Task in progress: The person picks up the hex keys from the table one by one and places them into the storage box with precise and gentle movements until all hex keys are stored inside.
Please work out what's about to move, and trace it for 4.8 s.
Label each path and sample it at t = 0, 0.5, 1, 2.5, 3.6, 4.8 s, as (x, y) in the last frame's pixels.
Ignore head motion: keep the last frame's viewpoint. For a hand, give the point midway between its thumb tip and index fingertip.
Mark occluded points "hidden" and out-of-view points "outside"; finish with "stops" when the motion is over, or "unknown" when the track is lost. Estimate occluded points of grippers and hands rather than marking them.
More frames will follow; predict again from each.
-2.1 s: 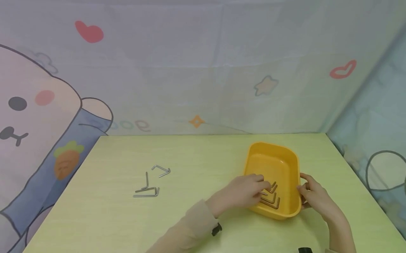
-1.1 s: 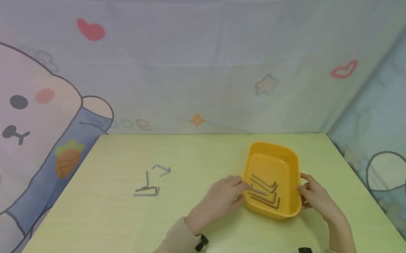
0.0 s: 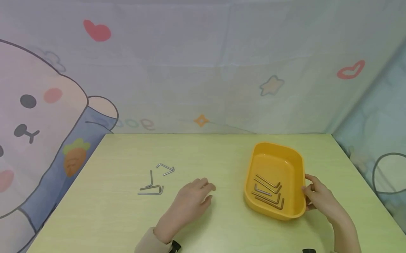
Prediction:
long silver hex key: (152, 194) (152, 194) (152, 194) (152, 194) (163, 196) (173, 190)
left hand: (210, 190) (190, 186) (176, 191) (159, 188) (158, 189) (166, 185)

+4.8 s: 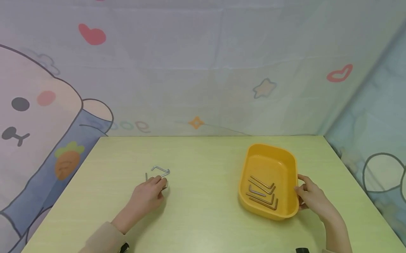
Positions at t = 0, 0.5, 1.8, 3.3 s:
long silver hex key: (165, 188) (174, 185) (215, 175) (260, 167)
left hand: (161, 187) (171, 186) (212, 177) (252, 167)

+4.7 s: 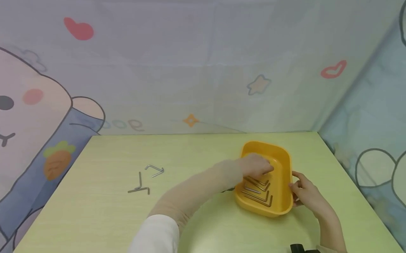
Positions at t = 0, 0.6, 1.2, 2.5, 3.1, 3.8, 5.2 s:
left hand: (260, 171) (256, 172) (256, 170) (248, 173) (238, 173) (226, 176) (194, 184)

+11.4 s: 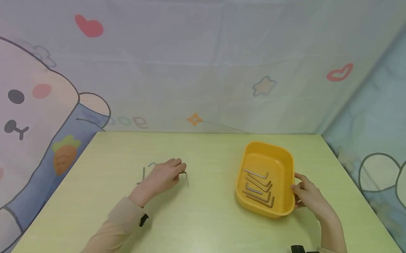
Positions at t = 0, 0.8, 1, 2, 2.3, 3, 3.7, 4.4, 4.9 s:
dark metal hex key: (182, 173) (207, 166) (215, 165) (251, 172) (259, 179) (261, 189) (261, 191) (255, 189) (255, 189)
left hand: (178, 170) (200, 163) (208, 162) (242, 168) (251, 174) (256, 183) (256, 183) (249, 176) (241, 172)

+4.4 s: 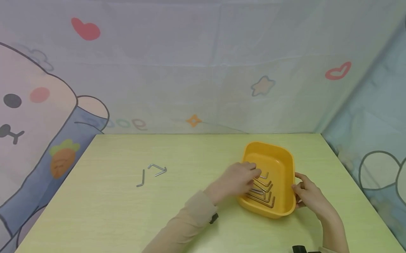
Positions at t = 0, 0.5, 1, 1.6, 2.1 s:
left hand: (249, 176) (241, 173) (225, 167) (198, 163) unknown

